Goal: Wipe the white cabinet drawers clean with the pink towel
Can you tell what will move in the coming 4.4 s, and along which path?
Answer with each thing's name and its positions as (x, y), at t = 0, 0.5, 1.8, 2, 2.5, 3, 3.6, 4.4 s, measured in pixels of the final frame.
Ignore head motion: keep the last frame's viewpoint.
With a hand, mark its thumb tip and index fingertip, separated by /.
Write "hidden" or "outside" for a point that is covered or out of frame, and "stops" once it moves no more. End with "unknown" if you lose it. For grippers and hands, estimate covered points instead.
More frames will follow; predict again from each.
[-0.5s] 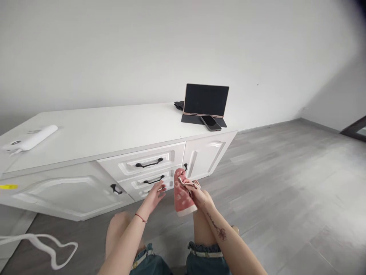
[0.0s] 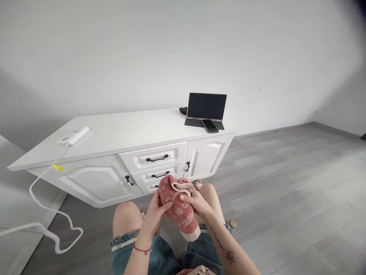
pink patterned towel: (178, 206) (169, 192) (178, 173) (181, 171) (189, 170) (178, 175) (177, 168) (170, 189)
right hand: (181, 194)/(177, 185) (174, 169)/(170, 170) (185, 139)/(186, 150) (190, 141)/(190, 151) (201, 144)/(201, 151) (208, 163)/(205, 157) (207, 164)/(205, 162) (171, 185)/(172, 185)

